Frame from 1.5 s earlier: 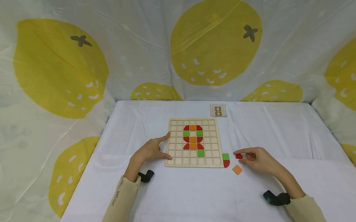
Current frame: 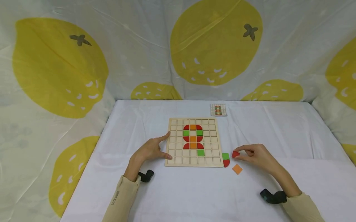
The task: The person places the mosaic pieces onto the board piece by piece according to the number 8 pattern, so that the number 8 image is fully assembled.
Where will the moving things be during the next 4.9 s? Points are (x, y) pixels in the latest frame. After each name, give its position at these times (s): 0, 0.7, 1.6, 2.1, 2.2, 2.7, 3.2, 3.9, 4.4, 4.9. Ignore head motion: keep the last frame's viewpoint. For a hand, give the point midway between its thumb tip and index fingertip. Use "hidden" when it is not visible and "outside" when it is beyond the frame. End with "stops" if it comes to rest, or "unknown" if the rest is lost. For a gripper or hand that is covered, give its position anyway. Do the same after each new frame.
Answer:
red quarter-circle mosaic tile: (236, 154) (205, 159) (202, 159) stops
green square mosaic tile: (225, 156) (225, 156) (225, 156) (225, 156) (225, 156) (225, 156) (225, 156) (229, 152) (227, 150) (203, 151)
right hand: (230, 157) (199, 161) (196, 162) (197, 160) (201, 158) (225, 156) (222, 158) (226, 155) (225, 153) (200, 153)

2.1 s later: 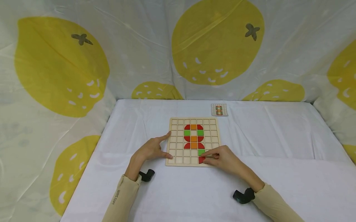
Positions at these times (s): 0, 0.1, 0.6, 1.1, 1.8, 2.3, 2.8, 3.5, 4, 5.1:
green square mosaic tile: (226, 156) (226, 156) (226, 156) (226, 156) (229, 152) (228, 150) (204, 151) (189, 152) stops
right hand: (198, 160) (202, 158) (225, 156) (223, 158) (227, 155) (226, 153) (200, 153) (184, 154) (183, 153) (217, 154)

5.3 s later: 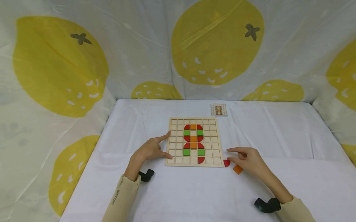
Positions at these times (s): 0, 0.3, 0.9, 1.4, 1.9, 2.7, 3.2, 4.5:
red quarter-circle mosaic tile: (227, 163) (227, 163) (228, 159) (227, 159) (227, 159) (224, 154) (196, 159) (187, 159)
right hand: (222, 157) (223, 164) (224, 161) (223, 161) (222, 161) (220, 157) (192, 161) (181, 161)

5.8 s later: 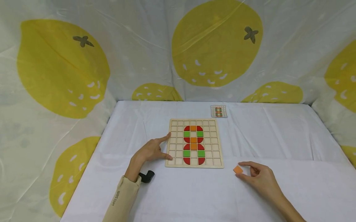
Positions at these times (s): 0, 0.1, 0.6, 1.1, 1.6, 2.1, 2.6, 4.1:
orange square mosaic tile: (238, 170) (238, 169) (236, 165) (236, 165) (231, 162) (206, 160) (195, 161) (194, 162)
right hand: (232, 171) (232, 170) (234, 167) (232, 166) (228, 163) (203, 162) (191, 163) (190, 163)

